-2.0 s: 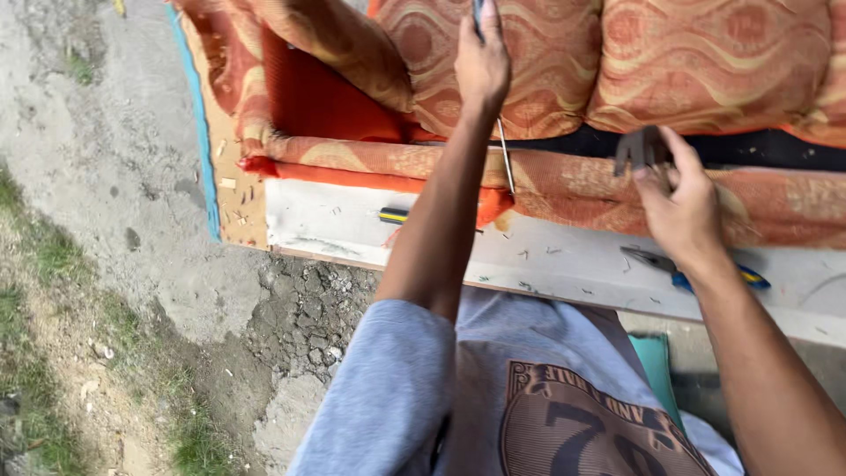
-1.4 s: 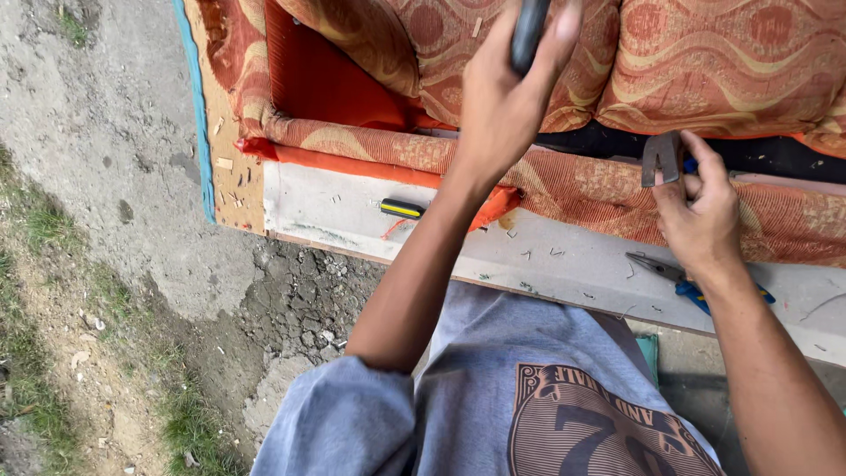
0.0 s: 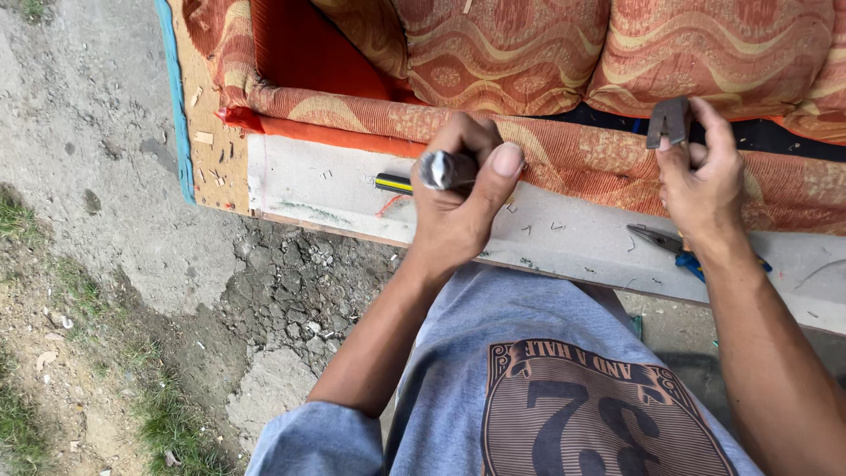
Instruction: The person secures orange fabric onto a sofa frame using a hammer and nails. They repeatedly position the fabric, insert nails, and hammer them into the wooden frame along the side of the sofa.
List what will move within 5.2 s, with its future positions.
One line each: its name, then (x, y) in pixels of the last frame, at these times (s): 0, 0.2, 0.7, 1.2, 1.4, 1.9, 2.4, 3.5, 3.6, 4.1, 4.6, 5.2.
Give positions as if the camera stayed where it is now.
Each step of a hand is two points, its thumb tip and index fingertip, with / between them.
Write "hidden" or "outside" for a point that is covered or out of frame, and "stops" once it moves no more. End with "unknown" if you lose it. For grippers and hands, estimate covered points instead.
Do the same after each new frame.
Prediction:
claw hammer with wooden handle: (670, 127) (672, 146) (732, 225) (723, 237) (717, 239) (749, 278) (564, 116) (646, 45) (694, 36) (700, 205) (721, 234) (776, 115)
long screwdriver with gray handle: (449, 171) (513, 214) (598, 296) (592, 287) (590, 287) (608, 196) hidden (557, 82) (581, 23) (516, 134) (545, 10) (571, 86)
left hand: (519, 151)/(492, 171) (571, 182)/(532, 199) (648, 294)/(596, 282) (637, 294)/(594, 276) (633, 294)/(592, 276) (645, 175)/(596, 186) (581, 128)/(578, 107) (596, 80)/(594, 70) (602, 33)/(595, 39) outside/(556, 3) outside/(556, 18) (614, 63)/(578, 90)
right hand: (660, 145)/(698, 105) (665, 169)/(704, 121) (717, 259)/(775, 214) (704, 274)/(766, 231) (699, 273)/(763, 232) (671, 287)/(735, 237) (622, 182)/(648, 64) (661, 102)/outside (688, 91)/outside (686, 233)/(722, 172) (709, 260)/(746, 209) (749, 165)/(800, 83)

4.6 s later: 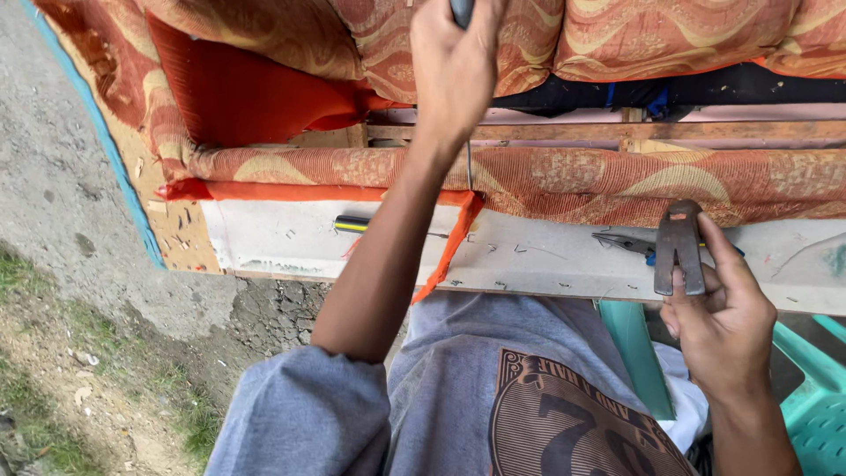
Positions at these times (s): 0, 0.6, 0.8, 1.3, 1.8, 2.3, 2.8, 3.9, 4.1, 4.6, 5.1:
claw hammer with wooden handle: (679, 247) (685, 199) (508, 161) (569, 114) (637, 147) (649, 136) (656, 133) (660, 129) (661, 127) (662, 127) (563, 181)
long screwdriver with gray handle: (464, 40) (493, 143) (494, 119) (498, 59) (482, 63) (473, 65) (423, 206) (355, 232) (277, 278) (372, 240) (412, 243)
orange fabric strip: (467, 214) (467, 214) (467, 214) (467, 214) (467, 214) (467, 214) (459, 226) (431, 252) stops
left hand: outside/(479, 44) (530, 120)/(502, 143) (534, 108)/(520, 115) (546, 55)/(519, 48) outside/(494, 13) outside/(496, 14) (482, 189)/(441, 192) (380, 226)/(380, 229) (317, 261)/(331, 257) (401, 199)/(403, 226) (443, 202)/(432, 230)
right hand: (669, 276)/(703, 218) (666, 247)/(705, 168) (578, 187)/(585, 108) (584, 136)/(597, 88) (632, 172)/(662, 116) (640, 157)/(676, 107) (644, 158)/(677, 100) (651, 148)/(685, 99) (653, 148)/(685, 99) (652, 149)/(684, 105) (577, 214)/(594, 159)

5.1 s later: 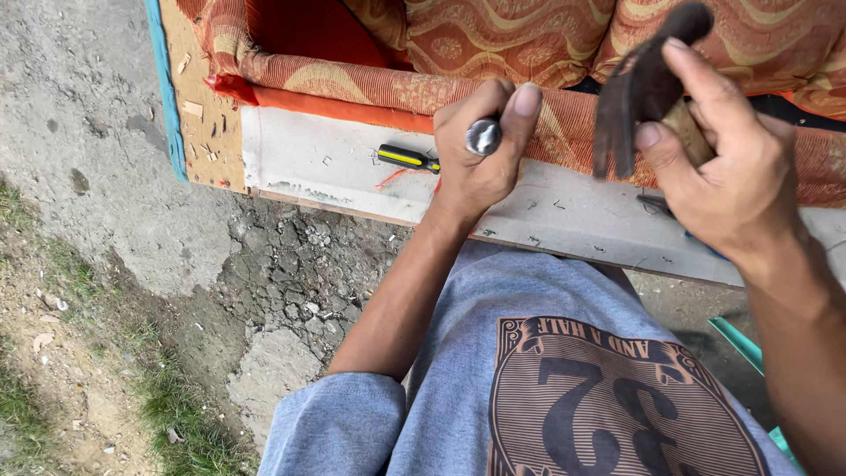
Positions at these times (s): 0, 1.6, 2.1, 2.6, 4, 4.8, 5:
claw hammer with wooden handle: (650, 93) (570, 21) (696, 93) (693, 120) outside (688, 93) (684, 92)
long screwdriver with gray handle: (482, 138) hidden (491, 91) hidden hidden (472, 69) (531, 120)
left hand: (530, 89)/(505, 129) (545, 23)/(545, 27) outside/(516, 6) outside/(547, 18) outside outside (555, 122)/(542, 115)
right hand: (656, 133)/(694, 63) (617, 60)/(652, 54) (689, 126)/(728, 57) (689, 158)/(730, 88) outside (677, 115)/(714, 67) (673, 114)/(711, 65)

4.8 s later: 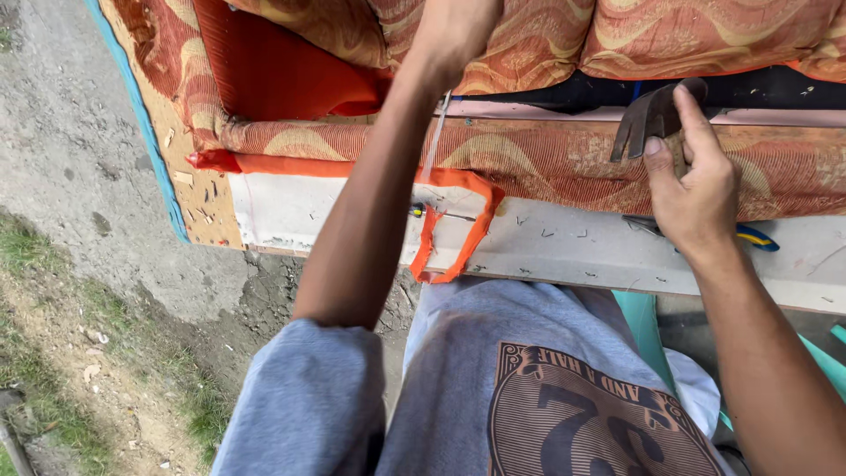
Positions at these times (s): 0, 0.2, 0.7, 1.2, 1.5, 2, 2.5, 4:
claw hammer with wooden handle: (656, 119) (652, 118) (647, 115) (659, 108) (731, 123) (703, 161) (683, 186) (635, 185)
long screwdriver with gray handle: (440, 112) (501, 163) (447, 217) (398, 209) (373, 221) (423, 111) (460, 100) (442, 116)
orange fabric strip: (488, 202) (488, 202) (457, 183) (432, 185) (459, 191) (468, 220) stops
left hand: (518, 6)/(504, 23) (524, 165)/(512, 155) (468, 215)/(455, 205) (414, 221)/(405, 217) (400, 226)/(391, 221) (467, 109)/(457, 112) (497, 94)/(494, 116) (479, 110)/(478, 119)
right hand: (647, 143)/(680, 92) (643, 141)/(676, 89) (641, 141)/(675, 89) (654, 133)/(686, 79) (715, 164)/(763, 103) (684, 198)/(743, 135) (674, 216)/(721, 158) (641, 215)/(674, 153)

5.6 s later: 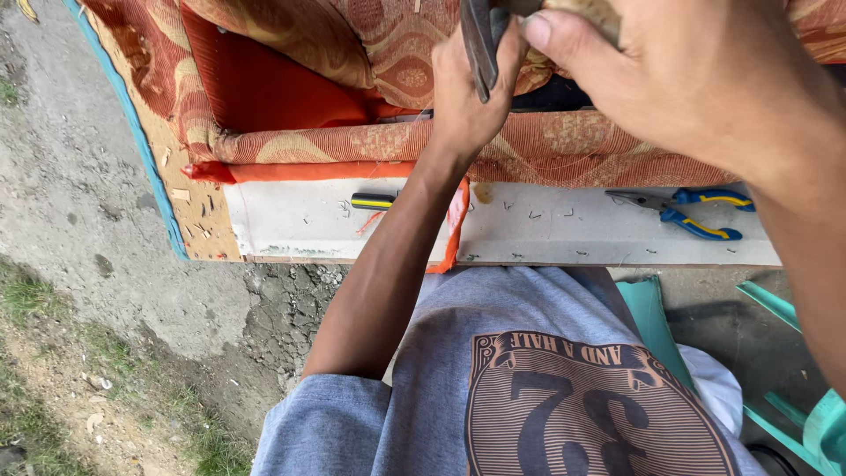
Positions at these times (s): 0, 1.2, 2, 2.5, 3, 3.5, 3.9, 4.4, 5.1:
claw hammer with wooden handle: (516, 20) (621, 89) (614, 84) (615, 75) (618, 78) (617, 78) (615, 79) (602, 82) (374, 99)
long screwdriver with gray handle: (497, 29) hidden (371, 192) (316, 181) (345, 134) (343, 135) (302, 105) (350, 159) hidden
orange fabric strip: (459, 208) (459, 208) (414, 179) (450, 194) stops
left hand: (522, 19)/(515, 25) outside (385, 203)/(381, 203) (339, 171)/(331, 195) (380, 100)/(379, 146) (372, 104)/(379, 143) (322, 77)/(346, 113) (383, 122)/(384, 152) (432, 88)/(426, 76)
right hand: (572, 29)/outside (608, 113)/(646, 67) (608, 110)/(639, 58) (610, 100)/(638, 45) (613, 102)/(642, 47) (612, 103)/(639, 49) (613, 104)/(637, 49) (597, 107)/(623, 43) (408, 125)/(323, 44)

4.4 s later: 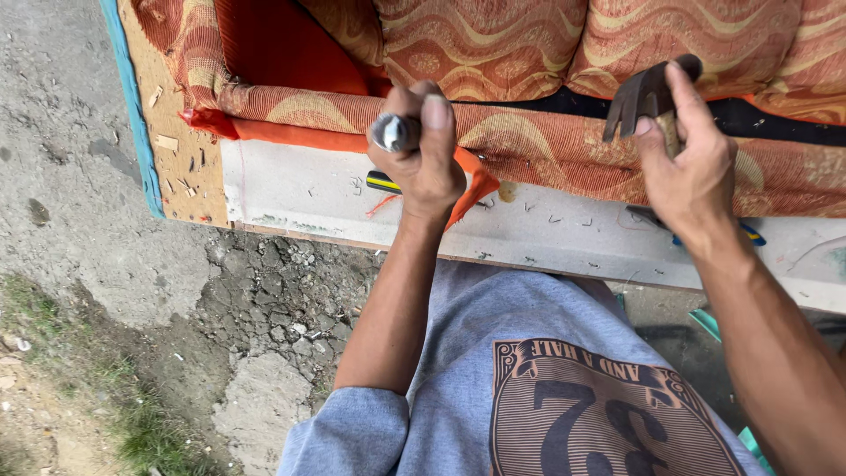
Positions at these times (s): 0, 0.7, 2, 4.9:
claw hammer with wooden handle: (649, 99) (513, 63) (677, 100) hidden
long screwdriver with gray handle: (395, 134) hidden (448, 91) hidden
left hand: (443, 99)/(431, 132) (493, 72)/(489, 57) outside outside
right hand: (640, 123)/(678, 64) (533, 101)/outside (668, 124)/(708, 84) unknown

